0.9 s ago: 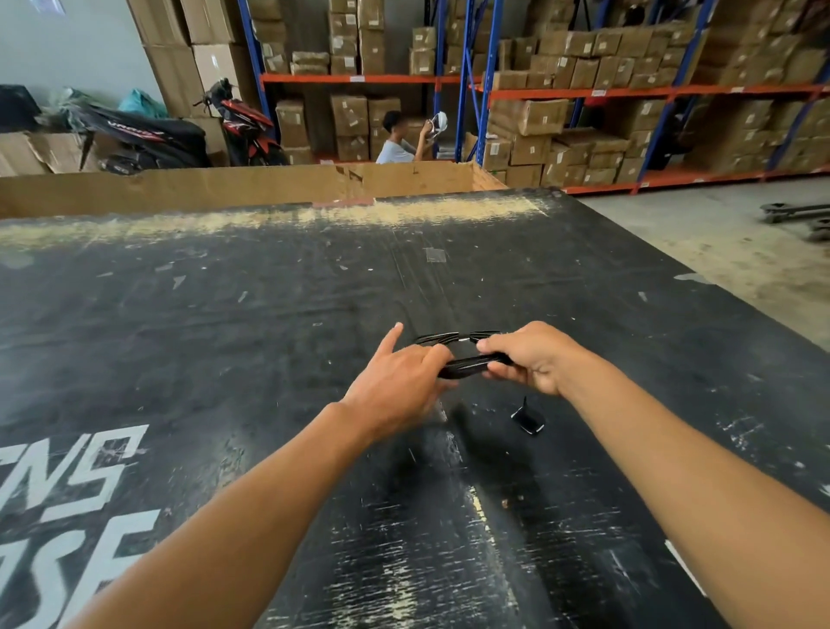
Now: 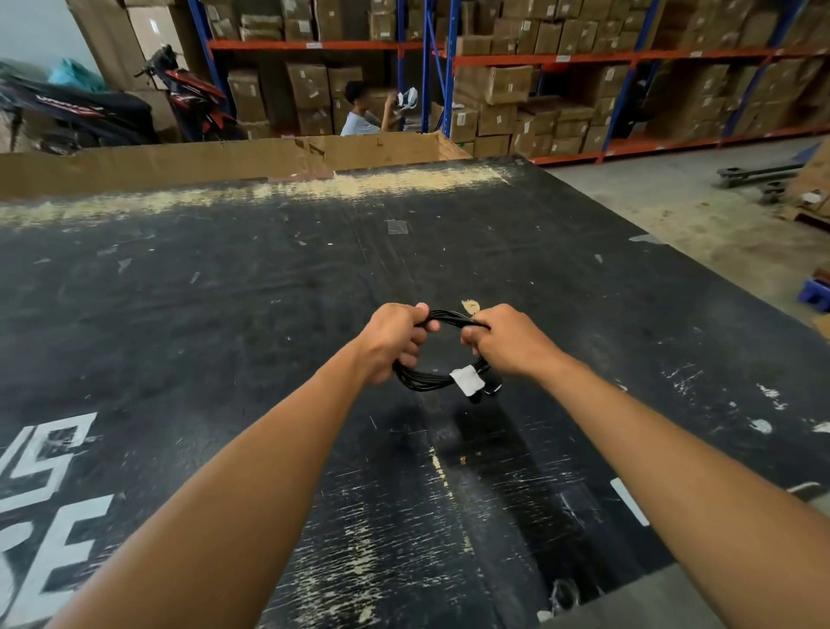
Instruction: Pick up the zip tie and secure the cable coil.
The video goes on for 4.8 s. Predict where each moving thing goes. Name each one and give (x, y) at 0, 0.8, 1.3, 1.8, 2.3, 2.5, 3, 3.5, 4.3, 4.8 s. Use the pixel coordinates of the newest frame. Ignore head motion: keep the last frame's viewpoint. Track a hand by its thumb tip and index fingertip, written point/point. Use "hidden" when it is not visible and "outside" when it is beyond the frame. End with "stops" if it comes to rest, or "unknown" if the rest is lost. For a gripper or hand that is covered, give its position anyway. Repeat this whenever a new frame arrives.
black cable coil with white label: (441, 350) (413, 351) (415, 337) (428, 328) (434, 323) (429, 322) (427, 319) (437, 313) (450, 306) (448, 305)
black zip tie: (490, 389) (489, 361) (445, 307) (434, 306) (447, 291) (438, 288) (438, 279) (452, 279) hidden hidden
left hand: (423, 306)/(435, 329) (393, 312)/(401, 331) (403, 294)/(412, 311) (415, 287)/(418, 293) (424, 289)/(429, 291) (421, 291)/(423, 286) (423, 289)/(422, 288) (436, 282)/(432, 289) (425, 259)/(426, 268) (424, 255)/(425, 271)
right hand: (468, 332)/(470, 350) (484, 384)/(500, 380) (443, 339)/(446, 324) (442, 315)/(446, 319) (446, 301)/(455, 298) (442, 297)/(456, 291) (451, 284)/(447, 280) (461, 286)/(451, 281) (450, 248)/(476, 284) (453, 240)/(479, 282)

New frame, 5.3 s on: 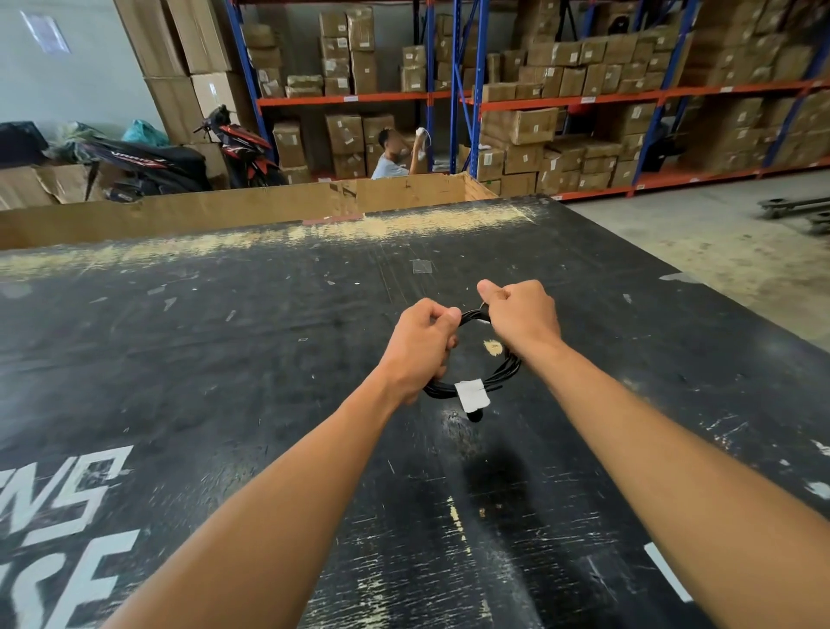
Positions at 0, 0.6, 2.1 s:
black cable coil with white label: (472, 354) (432, 329) (387, 339)
black zip tie: hidden (439, 289) (392, 320)
left hand: (454, 306)/(449, 323) (398, 299)/(399, 309) (359, 338)/(354, 344)
right hand: (488, 282)/(504, 316) (462, 326)/(466, 319) (410, 330)/(412, 332)

